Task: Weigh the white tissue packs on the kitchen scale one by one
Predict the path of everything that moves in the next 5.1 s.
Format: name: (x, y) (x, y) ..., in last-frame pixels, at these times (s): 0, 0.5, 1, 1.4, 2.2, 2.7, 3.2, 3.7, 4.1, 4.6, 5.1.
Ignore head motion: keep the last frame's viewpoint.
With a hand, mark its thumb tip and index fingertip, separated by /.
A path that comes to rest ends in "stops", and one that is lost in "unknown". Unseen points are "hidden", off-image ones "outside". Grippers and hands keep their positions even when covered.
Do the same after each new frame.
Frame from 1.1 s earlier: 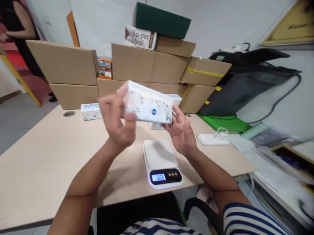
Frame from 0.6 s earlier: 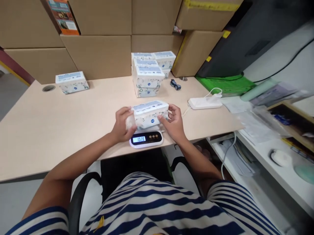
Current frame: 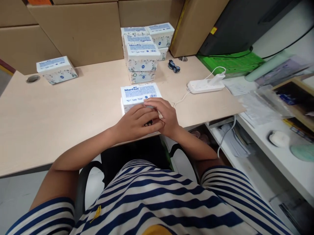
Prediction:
white floral tissue pack: (141, 97) (141, 97) (141, 97) (141, 97) (141, 97) (141, 97) (141, 97) (141, 97) (141, 97) (136, 99) (169, 84)
left hand: (152, 126)/(158, 125) (151, 129)/(152, 129) (138, 119)/(136, 112) (95, 96)/(108, 89) (119, 113)/(129, 96) unknown
right hand: (150, 112)/(144, 106) (141, 128)/(146, 124) (153, 102)/(147, 101) (178, 63)/(159, 66) (159, 84)/(151, 74) (157, 81)/(154, 71) (196, 71)/(185, 63) (195, 71)/(181, 61) (158, 86)/(157, 67) (145, 107)/(138, 87) (166, 91)/(169, 74)

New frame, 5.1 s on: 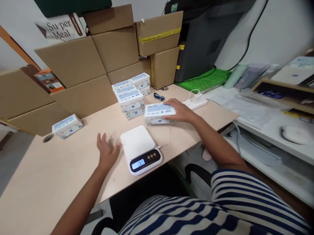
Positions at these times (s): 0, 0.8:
white floral tissue pack: (159, 114) (147, 100)
right hand: (159, 120)/(157, 105) (153, 101)/(149, 97)

